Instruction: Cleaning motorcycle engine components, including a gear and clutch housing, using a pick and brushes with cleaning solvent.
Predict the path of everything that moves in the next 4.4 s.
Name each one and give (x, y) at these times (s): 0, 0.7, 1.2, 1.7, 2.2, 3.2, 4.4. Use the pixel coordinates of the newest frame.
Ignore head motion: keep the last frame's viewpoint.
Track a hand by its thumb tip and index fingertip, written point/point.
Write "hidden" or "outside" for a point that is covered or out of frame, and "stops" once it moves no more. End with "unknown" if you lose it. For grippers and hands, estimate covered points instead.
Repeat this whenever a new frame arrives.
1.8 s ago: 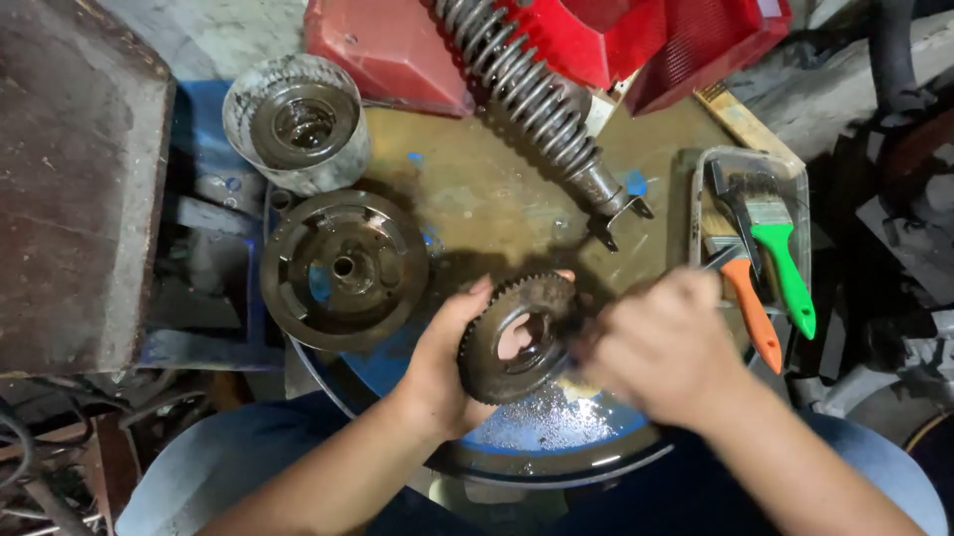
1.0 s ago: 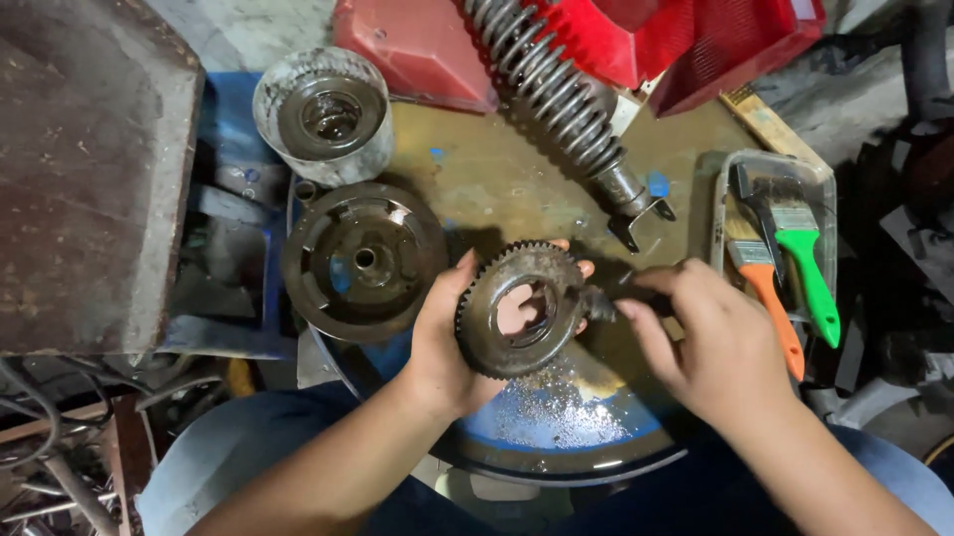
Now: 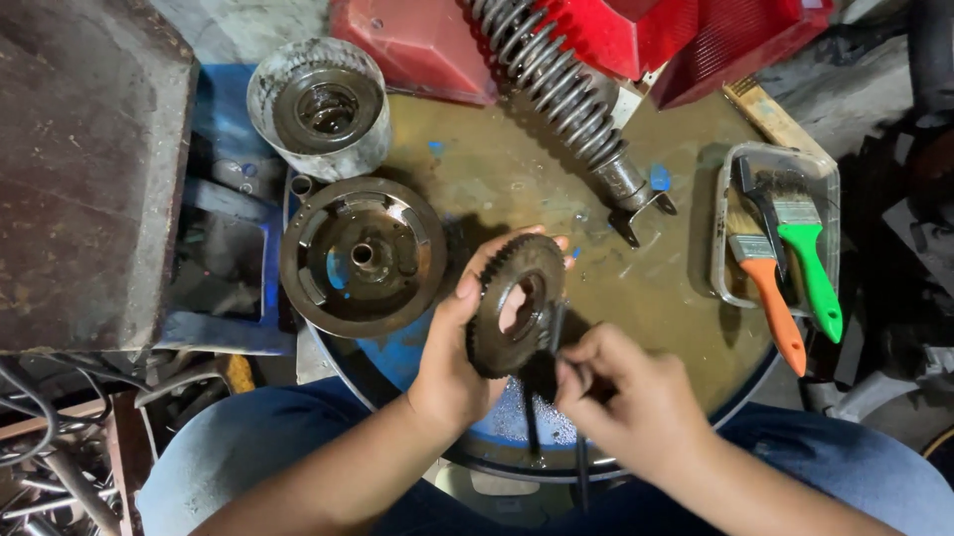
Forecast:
small black scrubbing brush: (559, 350) (549, 363) (574, 315) (545, 363) (566, 321) (569, 313) (567, 312)
left hand: (472, 285)/(536, 237) (475, 288)/(535, 238) (480, 278)/(547, 245) (449, 263)/(530, 226) (480, 277)/(537, 238) (470, 253)/(551, 249) (466, 256)/(547, 238)
right hand: (561, 377)/(570, 376) (550, 385)/(564, 388) (580, 345)/(593, 345) (550, 388)/(568, 399) (571, 346)/(583, 356) (588, 348)/(587, 338) (582, 351)/(582, 331)

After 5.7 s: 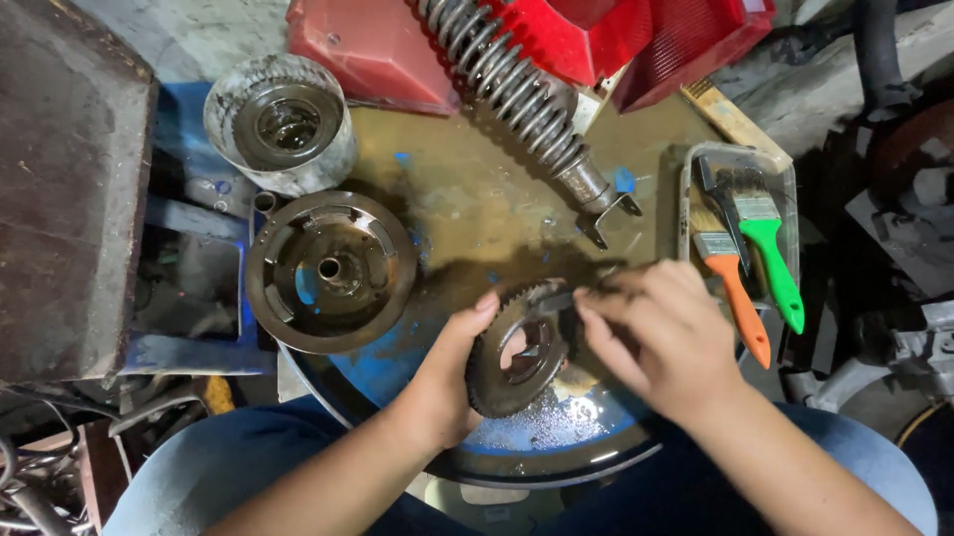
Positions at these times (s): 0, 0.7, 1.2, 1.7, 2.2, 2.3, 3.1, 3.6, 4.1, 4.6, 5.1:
dark metal toothed gear: (522, 348) (524, 357) (527, 360) (540, 378) (555, 399) (556, 401) (552, 399) (550, 392) (522, 350) stops
small black scrubbing brush: (569, 299) (533, 366) (554, 328) (568, 330) (571, 324) (572, 319) (577, 305) (581, 302) (535, 331) (545, 318) (547, 317)
left hand: (496, 299)/(556, 289) (510, 307)/(565, 310) (508, 298)/(552, 325) (517, 302)/(586, 334) (532, 307)/(610, 359) (535, 312)/(607, 358) (532, 310)/(606, 354) (534, 309)/(611, 370) (487, 283)/(560, 286) (494, 306)/(542, 292) (495, 303)/(552, 281)
right hand: (581, 312)/(592, 308) (549, 377)/(561, 373) (567, 333)/(583, 333) (589, 346)/(587, 328) (592, 329)/(590, 318) (594, 326)/(594, 314) (596, 311)/(597, 302) (599, 306)/(600, 299) (551, 341)/(553, 327) (564, 333)/(563, 322) (561, 331)/(569, 329)

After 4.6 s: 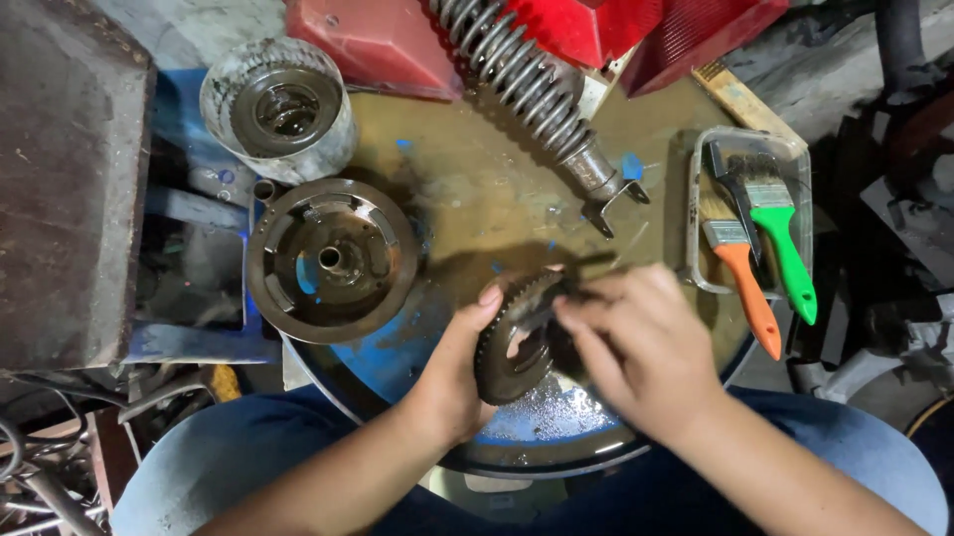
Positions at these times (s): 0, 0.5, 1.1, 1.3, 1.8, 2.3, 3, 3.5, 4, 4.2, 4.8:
dark metal toothed gear: (522, 338) (521, 337) (523, 336) (526, 337) (493, 314) (507, 323) (508, 319) (518, 326) (525, 335) stops
small black scrubbing brush: (549, 310) (550, 308) (572, 299) (544, 332) (548, 294) (556, 290) (565, 287) (554, 297) (541, 319) (557, 304) (557, 304)
left hand: (496, 297)/(546, 283) (497, 294)/(556, 272) (504, 298)/(559, 271) (509, 304)/(558, 278) (450, 287)/(518, 249) (480, 292)/(537, 264) (484, 292)/(545, 257) (495, 292)/(549, 262) (508, 288)/(549, 291) (507, 289)/(558, 285) (514, 280)/(568, 302)
right hand: (568, 324)/(567, 313) (565, 323)/(573, 321) (587, 304)/(594, 296) (564, 341)/(562, 330) (558, 310)/(567, 304) (568, 307)/(573, 296) (580, 301)/(585, 292) (566, 313)/(571, 304) (557, 336)/(560, 321) (562, 317)/(581, 315) (562, 314)/(587, 316)

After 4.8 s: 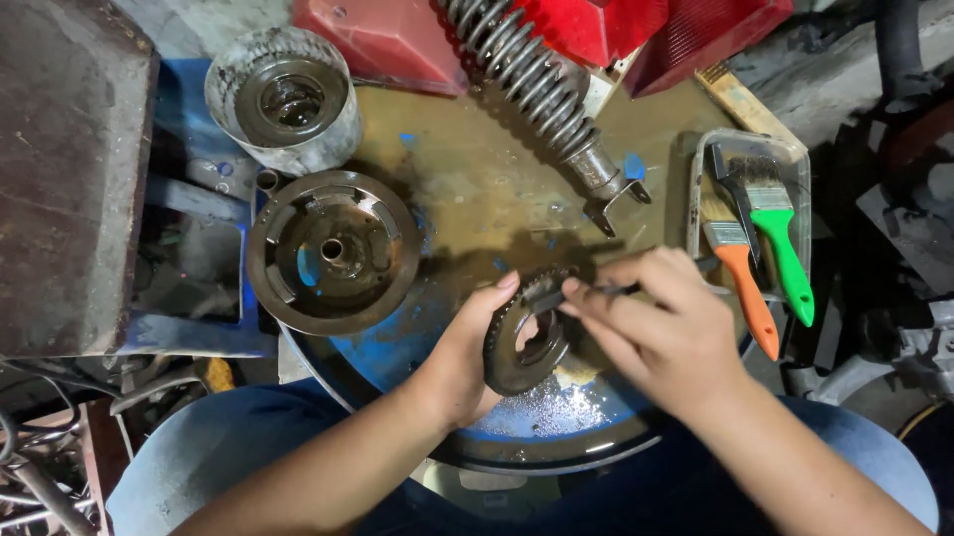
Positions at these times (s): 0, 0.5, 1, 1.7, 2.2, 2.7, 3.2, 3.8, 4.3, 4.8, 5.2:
dark metal toothed gear: (529, 332) (498, 301) (502, 304) (493, 301) (512, 317) (523, 327) (520, 321) (520, 314) (470, 259) (476, 259) (467, 256)
small black scrubbing brush: (559, 299) (560, 278) (564, 278) (553, 288) (566, 276) (564, 295) (571, 280) (554, 297) (525, 301) (528, 299) (515, 305)
left hand: (516, 274)/(569, 297) (478, 258)/(538, 243) (462, 267)/(540, 244) (453, 258)/(525, 234) (498, 275)/(550, 252) (512, 279)/(552, 274) (513, 271)/(555, 266) (517, 268)/(551, 257) (417, 223)/(489, 189) (421, 216)/(495, 184) (412, 219)/(483, 181)
right hand: (564, 309)/(589, 311) (568, 296)/(571, 279) (573, 295)/(579, 288) (563, 303)/(568, 297) (577, 290)/(582, 287) (570, 311)/(584, 300) (580, 295)/(585, 281) (564, 310)/(566, 291) (534, 318)/(536, 299) (533, 312)/(548, 302) (525, 319)/(526, 304)

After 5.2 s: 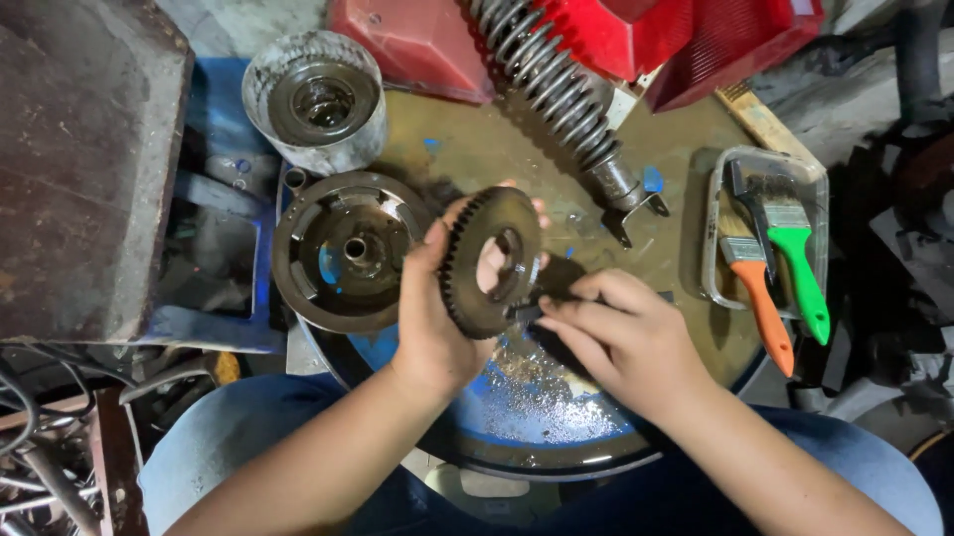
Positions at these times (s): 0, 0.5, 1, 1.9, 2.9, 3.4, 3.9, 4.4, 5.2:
dark metal toothed gear: (492, 262) (517, 285) (503, 279) (501, 274) (549, 324) (494, 275) (510, 288) (525, 293) (543, 312)
small black scrubbing brush: (535, 313) (525, 346) (521, 346) (540, 320) (599, 283) (548, 312) (574, 286) (578, 290) (580, 298)
left hand: (441, 224)/(509, 189) (472, 253)/(534, 221) (450, 243)/(524, 206) (449, 242)/(522, 203) (535, 270)/(601, 268) (445, 225)/(529, 204) (467, 238)/(549, 230) (489, 240)/(563, 227) (522, 260)/(585, 250)
right hand: (545, 327)/(545, 312) (534, 361)/(533, 336) (528, 363)/(533, 344) (547, 337)/(548, 320) (605, 293)/(616, 282) (554, 329)/(569, 328) (575, 298)/(598, 303) (584, 301)/(597, 292) (584, 306)/(595, 296)

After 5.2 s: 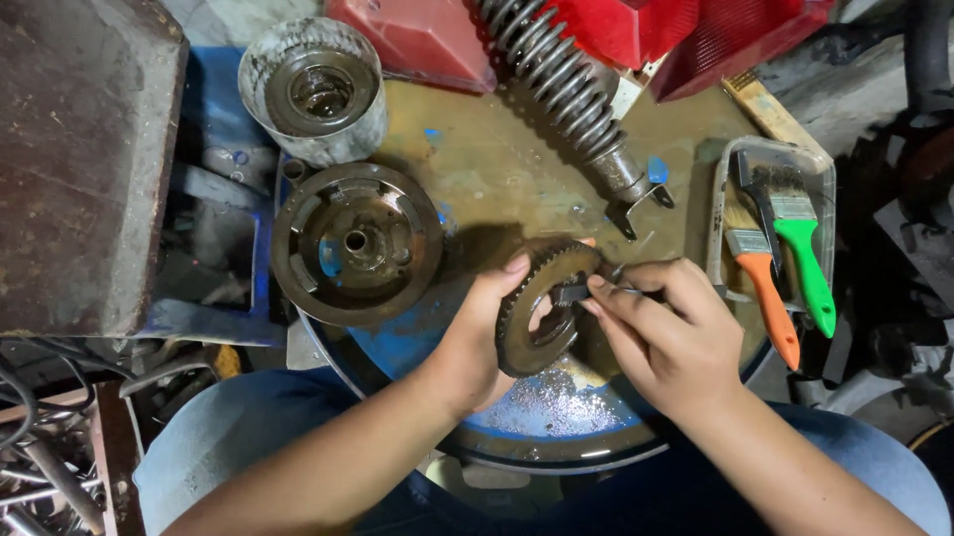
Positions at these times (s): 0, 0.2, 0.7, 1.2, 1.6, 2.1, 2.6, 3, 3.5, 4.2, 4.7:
dark metal toothed gear: (547, 308) (550, 311) (551, 309) (551, 310) (543, 304) (514, 275) (514, 277) (524, 290) (538, 318) (554, 347) (569, 354)
small black scrubbing brush: (584, 293) (568, 314) (581, 298) (563, 322) (559, 326) (556, 324) (568, 315) (596, 290) (596, 301) (562, 360) (625, 273)
left hand: (526, 255)/(590, 244) (531, 265)/(592, 251) (530, 256)/(598, 255) (532, 261)/(587, 254) (521, 251)/(585, 251) (459, 224)/(547, 211) (455, 225)/(552, 211) (477, 238)/(566, 221) (504, 263)/(590, 259) (548, 297)/(591, 295) (558, 304)/(591, 289)
right hand: (589, 302)/(600, 291) (569, 323)/(586, 315) (588, 307)/(593, 295) (570, 336)/(577, 319) (570, 339)/(571, 318) (565, 338)/(584, 336) (575, 331)/(600, 328) (608, 296)/(619, 294) (607, 310)/(612, 294) (566, 364)/(591, 360) (637, 280)/(641, 268)

